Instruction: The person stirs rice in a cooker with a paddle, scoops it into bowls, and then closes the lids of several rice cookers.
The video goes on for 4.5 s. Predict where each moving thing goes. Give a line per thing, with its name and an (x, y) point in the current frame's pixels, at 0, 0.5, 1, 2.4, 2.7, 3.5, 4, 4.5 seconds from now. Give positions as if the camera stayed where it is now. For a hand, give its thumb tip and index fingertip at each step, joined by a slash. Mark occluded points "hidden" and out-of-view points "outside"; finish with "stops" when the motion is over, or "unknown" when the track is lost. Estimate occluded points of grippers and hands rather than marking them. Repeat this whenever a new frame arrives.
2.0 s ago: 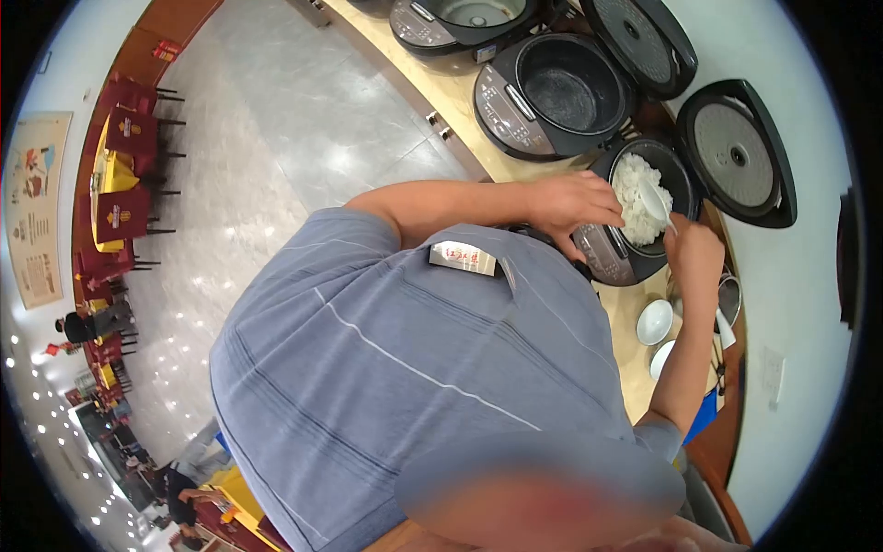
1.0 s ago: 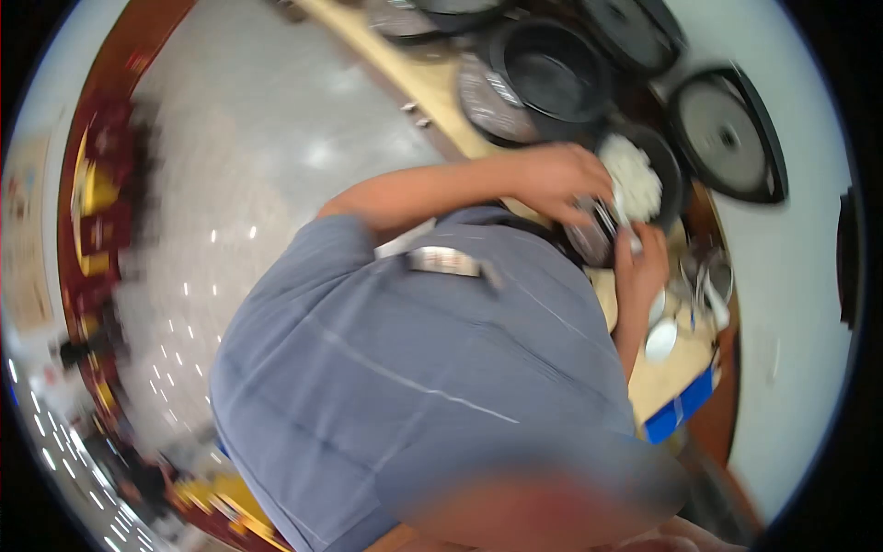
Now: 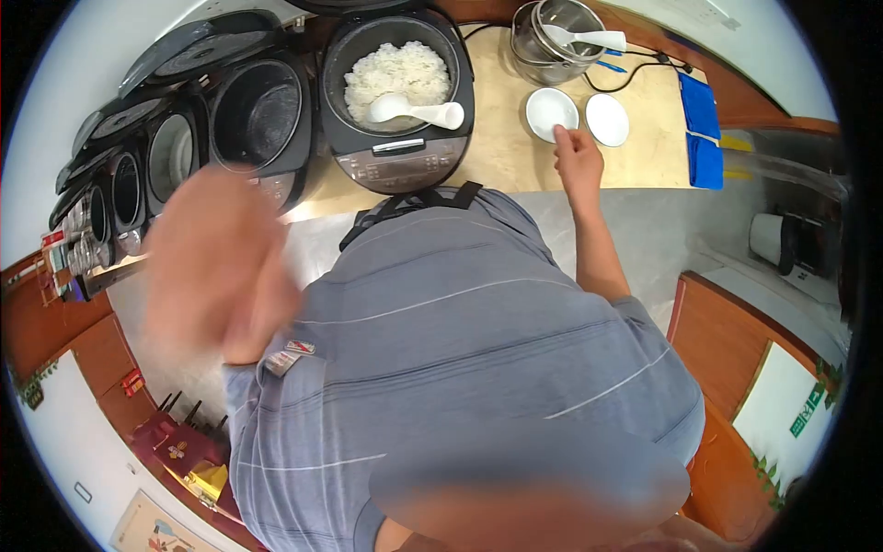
white plastic rice paddle: (414, 110) (414, 110) (414, 110) (408, 109) (395, 108) (385, 82) (379, 96) (377, 93)
small white bowl: (552, 113) (550, 116) (544, 106) (326, 146) (305, 155) (283, 161) (285, 161) (289, 169)
left hand: (287, 237)/(275, 244) (363, 155)/(362, 146) (379, 148)/(382, 107) (320, 166)/(332, 128) (311, 171)/(326, 133) (299, 174)/(312, 136) (303, 176)/(317, 136) (309, 181)/(320, 139)
right hand: (553, 129)/(560, 135) (556, 135)/(552, 139) (559, 135)/(553, 122) (429, 129)/(433, 103) (421, 123)/(421, 101) (402, 89)/(415, 94) (388, 94)/(397, 110) (385, 89)/(393, 103)

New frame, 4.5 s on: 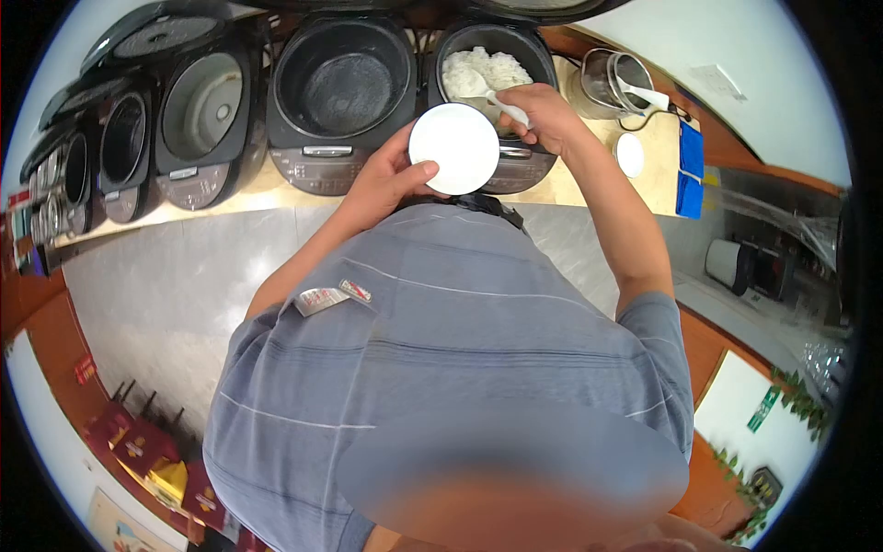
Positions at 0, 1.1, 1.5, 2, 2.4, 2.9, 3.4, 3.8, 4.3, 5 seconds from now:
white plastic rice paddle: (490, 95) (480, 88) (483, 87) (523, 89) (539, 110) (526, 115) (642, 147) (679, 176) (677, 181) (683, 187)
small white bowl: (454, 149) (461, 174) (462, 164) (463, 140) (476, 114) (478, 112) (593, 156) (588, 161) (569, 140) (572, 142)
left hand: (438, 164)/(431, 123) (457, 195)/(431, 148) (457, 186)/(435, 143) (456, 159)/(437, 121) (471, 130)/(454, 100) (470, 129)/(455, 97) (582, 165)/(567, 136) (579, 171)/(571, 148) (561, 151)/(551, 129) (601, 181)/(588, 189)
right hand: (498, 95)/(499, 109) (494, 89)/(482, 95) (498, 89)/(484, 94) (545, 109)/(526, 104) (560, 150)/(551, 120) (547, 164)/(545, 129) (657, 189)/(639, 162) (684, 212)/(673, 186) (683, 213)/(670, 189) (687, 220)/(676, 197)

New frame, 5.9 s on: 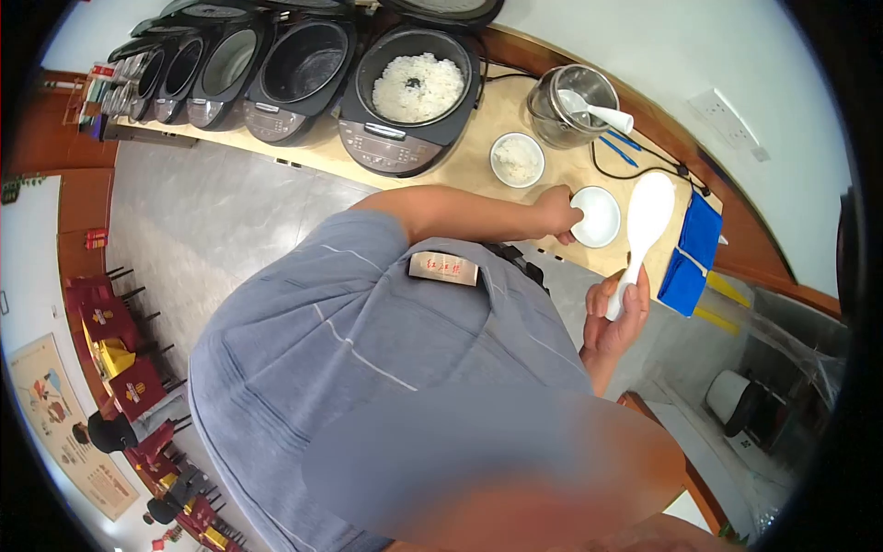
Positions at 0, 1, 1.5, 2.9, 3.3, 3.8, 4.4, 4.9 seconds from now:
white plastic rice paddle: (642, 237) (444, 67) (415, 96) (409, 104) (406, 100) (400, 93) (397, 84) (400, 81)
small white bowl: (595, 217) (332, 126) (314, 121) (311, 110) (309, 113) (310, 117) (310, 123) (314, 129)
left hand: (576, 213)/(571, 209) (316, 141)/(329, 126) (297, 135)/(311, 121) (293, 123)/(307, 111) (292, 126)/(307, 114) (293, 131)/(309, 116) (293, 137)/(308, 122) (298, 146)/(310, 131)
right hand: (632, 285)/(630, 251) (458, 85)/(462, 72) (428, 101)/(432, 99) (416, 99)/(417, 105) (412, 96)/(413, 102) (405, 90)/(406, 95) (401, 83)/(403, 91) (404, 82)/(407, 84)

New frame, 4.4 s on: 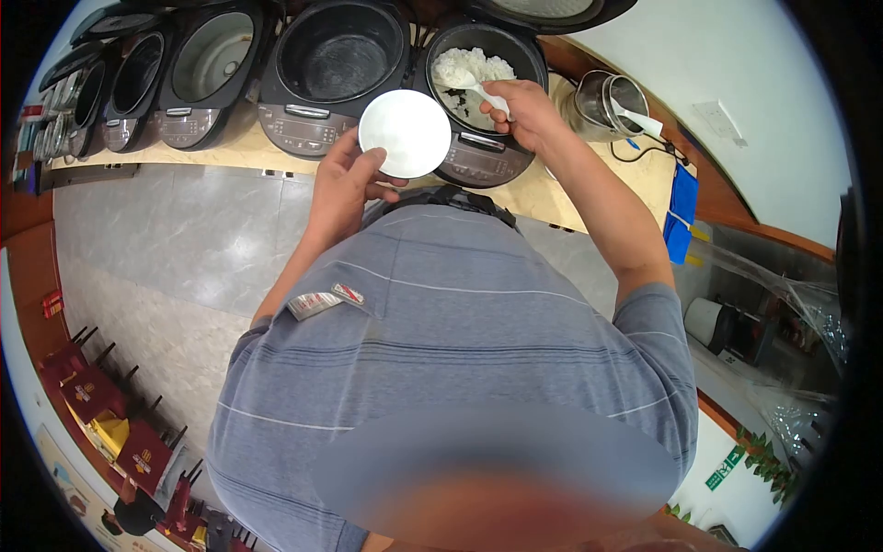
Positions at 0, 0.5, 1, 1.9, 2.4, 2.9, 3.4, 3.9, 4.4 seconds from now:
white plastic rice paddle: (476, 87) (473, 82) (479, 79) (496, 107) (550, 116) (657, 199) (642, 218) (636, 211) (654, 171)
small white bowl: (404, 134) (413, 142) (427, 140) (475, 107) (500, 117) (620, 190) (610, 194) (603, 189) (603, 189)
left hand: (380, 152)/(381, 130) (393, 163)/(386, 142) (403, 161)/(397, 140) (455, 121)/(440, 103) (471, 131)/(463, 113) (599, 185)/(595, 179) (595, 196)/(592, 188) (585, 193)/(581, 185) (593, 197)/(578, 196)
right hand: (486, 87)/(480, 94) (485, 86)/(477, 85) (493, 86)/(482, 81) (542, 161)/(530, 134) (586, 175)/(586, 145) (662, 240)/(662, 221) (649, 248)/(647, 236) (643, 241)/(641, 228) (659, 208)/(658, 194)

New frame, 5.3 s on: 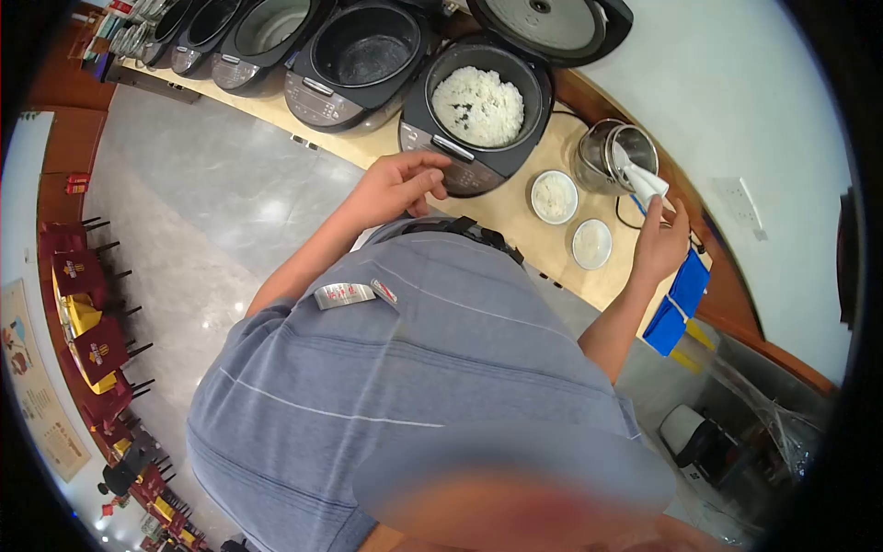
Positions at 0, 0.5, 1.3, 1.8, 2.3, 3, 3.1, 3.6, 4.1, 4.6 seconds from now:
brown rice cooker lid: (549, 19) outside (484, 57) (472, 90) stops
brown rice cooker lid: outside outside outside outside outside outside outside (354, 40) (365, 51) (359, 49)
left hand: (437, 175)/(447, 167) (413, 123)/(414, 106) (386, 73)/(380, 40) (436, 117)/(430, 72) (438, 121)/(433, 73) outside outside (332, 68)/(316, 25) (339, 90)/(326, 44) (340, 91)/(323, 45)
right hand: (652, 194)/(671, 195) outside (503, 97)/(528, 72) (465, 150)/(487, 122) (466, 150)/(487, 124) (462, 134)/(491, 115) (462, 135)/(491, 114) unknown

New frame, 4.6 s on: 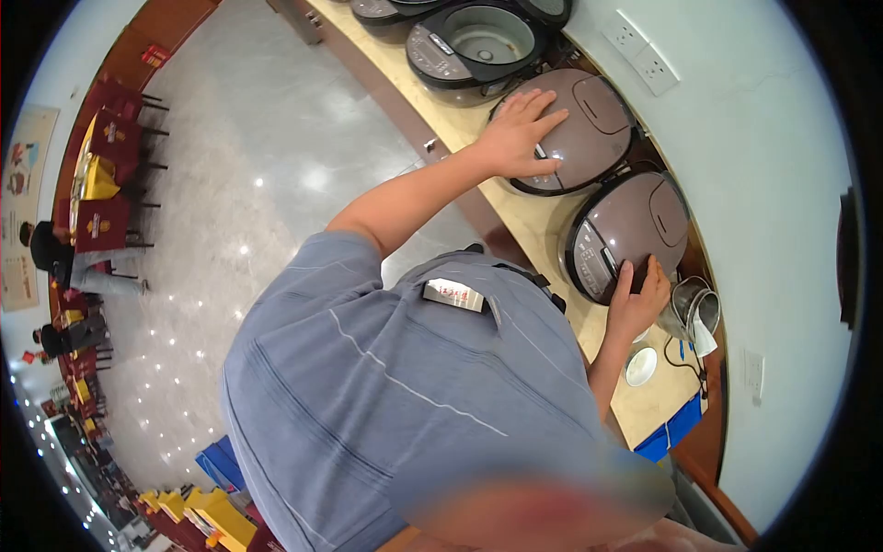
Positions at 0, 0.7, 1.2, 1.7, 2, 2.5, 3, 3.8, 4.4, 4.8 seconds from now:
brown rice cooker lid: outside outside outside outside outside outside (490, 23) (486, 34) stops
left hand: (555, 163)/(563, 111) (371, 293)/(364, 286) (348, 236)/(351, 242) (325, 262)/(322, 260) (325, 222)/(327, 228) (385, 11)/(384, 8) outside outside outside outside
right hand: (629, 265)/(653, 257) (623, 269)/(656, 260) (548, 97)/(587, 80) outside outside outside (473, 27)/(485, 7) (442, 44)/(467, 28) (438, 23)/(473, 8) (436, 27)/(469, 11)

